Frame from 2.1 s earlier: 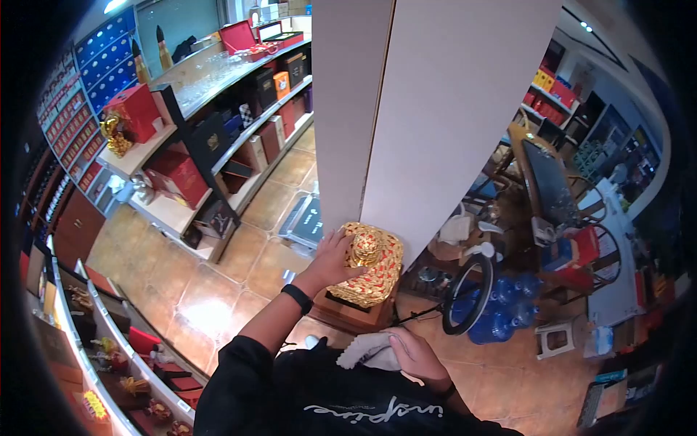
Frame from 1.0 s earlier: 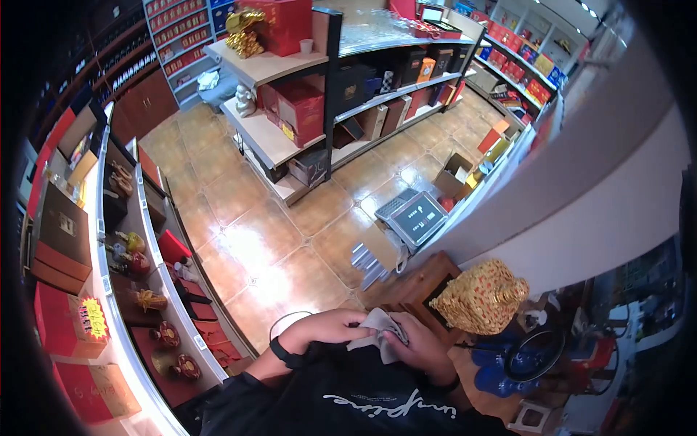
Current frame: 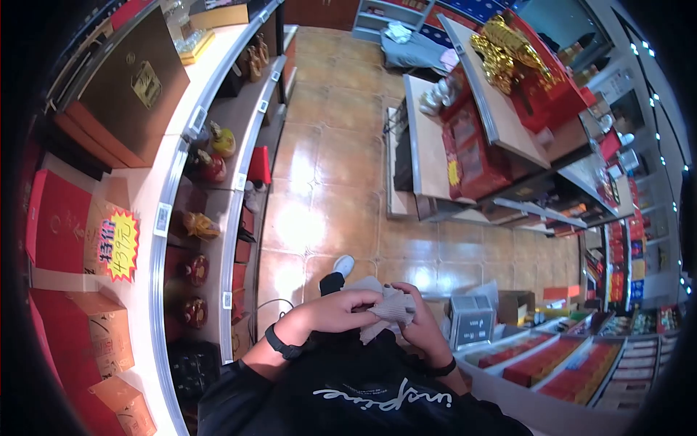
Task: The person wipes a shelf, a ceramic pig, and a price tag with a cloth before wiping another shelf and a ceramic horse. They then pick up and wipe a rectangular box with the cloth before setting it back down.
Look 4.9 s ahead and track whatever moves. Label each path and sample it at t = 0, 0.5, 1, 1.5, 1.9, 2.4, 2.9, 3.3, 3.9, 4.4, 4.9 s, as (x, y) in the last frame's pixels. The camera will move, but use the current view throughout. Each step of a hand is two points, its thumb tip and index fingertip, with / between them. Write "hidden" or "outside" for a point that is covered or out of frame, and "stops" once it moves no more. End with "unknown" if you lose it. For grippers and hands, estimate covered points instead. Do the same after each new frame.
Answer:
grey cleaning cloth: (386, 310) (387, 182) (382, 111) (389, 85) (413, 66) (429, 61) (413, 65) (407, 111) (419, 153) (428, 144) (425, 139)
left hand: (376, 319)/(384, 312) (368, 186)/(372, 169) (374, 115)/(375, 120) (377, 77)/(373, 90) (402, 61)/(399, 63) (417, 50)/(416, 52) (406, 38)/(406, 40) (406, 61)/(404, 63) (409, 106)/(419, 113) (406, 125)/(419, 130) (410, 126)/(420, 129)
right hand: (389, 314)/(394, 285) (395, 197)/(394, 173) (382, 117)/(385, 112) (389, 92)/(392, 82) (413, 72)/(411, 64) (428, 67)/(429, 64) (412, 62)/(419, 70) (413, 108)/(416, 122) (425, 154)/(423, 161) (425, 143)/(428, 146) (424, 138)/(426, 142)

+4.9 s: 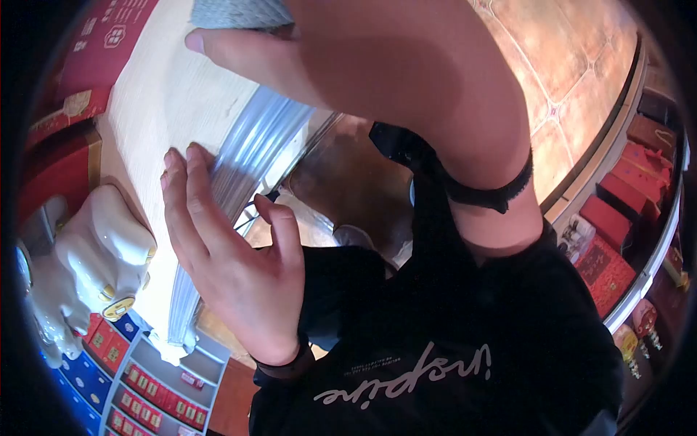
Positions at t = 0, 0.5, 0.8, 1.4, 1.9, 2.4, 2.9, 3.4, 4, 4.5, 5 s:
grey cleaning cloth: (240, 13) (133, 112) (133, 92) (139, 109) (127, 150) (133, 137) (149, 101) outside (124, 127) (179, 6) outside
left hand: (248, 201)/(196, 147) (256, 207)/(183, 167) (243, 218)/(171, 177) (233, 221)/(163, 191) (214, 220)/(165, 192) (209, 229)/(165, 189) (207, 222)/(166, 189) (224, 225)/(160, 189) (217, 209)/(168, 189) (220, 215)/(159, 187) (222, 230)/(159, 197)
right hand: (241, 29)/outside (172, 156)/(147, 128) (169, 128)/(125, 96) (193, 150)/(138, 117) (189, 215)/(142, 180) (186, 184)/(144, 157) (194, 146)/(159, 116) (219, 35)/outside (182, 218)/(137, 181) (201, 66)/(181, 26) outside

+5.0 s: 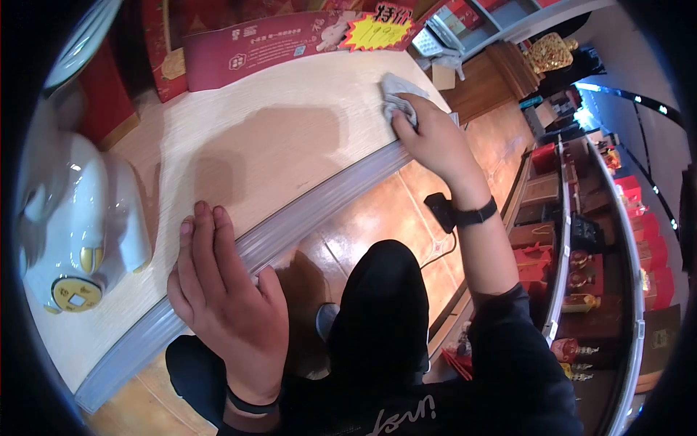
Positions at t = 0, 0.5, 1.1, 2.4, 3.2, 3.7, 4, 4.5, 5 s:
grey cleaning cloth: (400, 98) (420, 72) (411, 77) (308, 99) (247, 95) (188, 124) (193, 111) (177, 129) (193, 184)
left hand: (243, 273)/(221, 212) (243, 275)/(215, 220) (242, 268)/(214, 218) (239, 262)/(212, 217) (245, 265)/(213, 223) (234, 257)/(214, 219) (243, 259)/(212, 216) (249, 261)/(218, 223) (249, 260)/(207, 235)
right hand: (396, 114)/(400, 98) (408, 80)/(417, 75) (400, 93)/(414, 80) (278, 161)/(320, 101) (218, 166)/(253, 89) (179, 195)/(189, 128) (173, 184)/(183, 119) (172, 206)/(177, 139) (227, 241)/(197, 212)

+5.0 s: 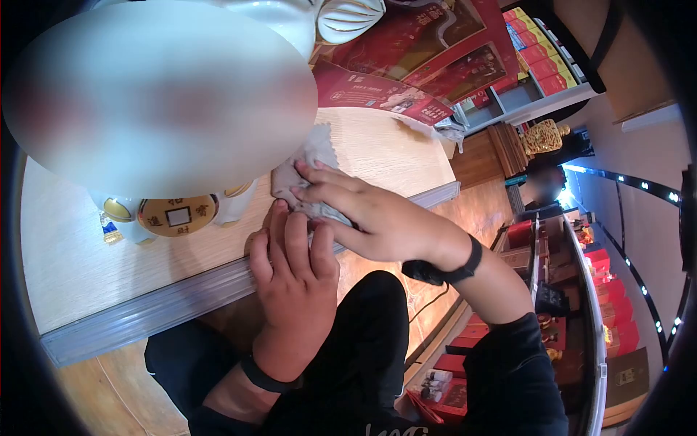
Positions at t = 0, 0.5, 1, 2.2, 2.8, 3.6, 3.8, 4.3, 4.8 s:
grey cleaning cloth: (308, 174) (392, 177) (423, 172) (304, 147) (305, 168) (313, 160) (312, 147) (280, 153) (249, 181)
left hand: (314, 250)/(319, 214) (311, 258)/(310, 208) (315, 257)/(312, 210) (323, 259)/(313, 218) (265, 321)/(257, 307) (186, 219)/(86, 154) (207, 221)/(82, 155) (212, 221)/(78, 170) (212, 227)/(84, 171)
right hand: (322, 226)/(302, 197) (396, 208)/(390, 185) (421, 193)/(423, 174) (311, 193)/(288, 159) (307, 190)/(284, 156) (313, 144)/(302, 117) (321, 107)/(306, 77) (270, 142)/(272, 95) (260, 232)/(233, 148)

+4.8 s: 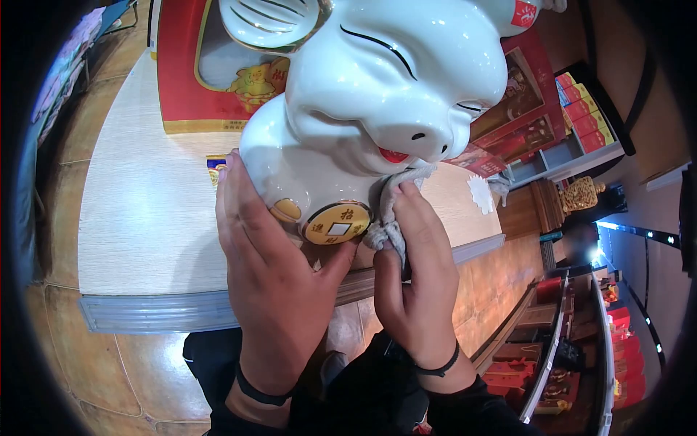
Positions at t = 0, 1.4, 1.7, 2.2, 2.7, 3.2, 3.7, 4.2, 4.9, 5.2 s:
grey cleaning cloth: (394, 213) (286, 185) (477, 217) (392, 195) (337, 168) (507, 180) (472, 100) (450, 109) (376, 115) (448, 113)
left hand: (338, 241)/(236, 161) (338, 245)/(256, 166) (338, 240)/(228, 161) (340, 233)/(230, 165) (333, 235)/(245, 159) (337, 240)/(242, 160) (340, 237)/(245, 159) (325, 237)/(237, 165) (291, 272)/(242, 208) (336, 251)/(244, 174)
right hand: (387, 252)/(394, 187) (304, 288)/(276, 197) (512, 268)/(522, 205) (385, 244)/(401, 182) (332, 242)/(343, 175) (520, 225)/(521, 180) (433, 179)/(496, 110) (404, 184)/(475, 117) (367, 221)/(390, 168) (450, 227)/(477, 151)

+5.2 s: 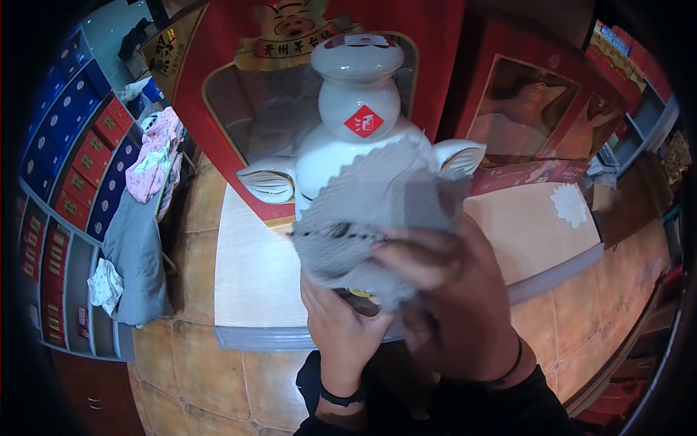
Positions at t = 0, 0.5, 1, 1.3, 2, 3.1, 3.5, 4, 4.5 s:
grey cleaning cloth: (370, 223) (574, 175) (483, 196) (469, 189) (477, 209) (452, 235) (332, 270) (248, 211) (286, 318)
left hand: (392, 298)/(309, 259) (394, 289)/(302, 255) (393, 291)/(300, 256) (393, 291)/(298, 257) (393, 289)/(300, 256) (397, 287)/(299, 254) (383, 297)/(328, 259) (383, 303)/(351, 264) (376, 300)/(336, 261)
right hand: (399, 296)/(377, 253) (581, 203)/(595, 166) (479, 222)/(481, 184) (457, 233)/(458, 196) (489, 223)/(490, 182) (435, 287)/(446, 241) (322, 334)/(305, 308) (274, 275)/(269, 247) (311, 329)/(296, 282)

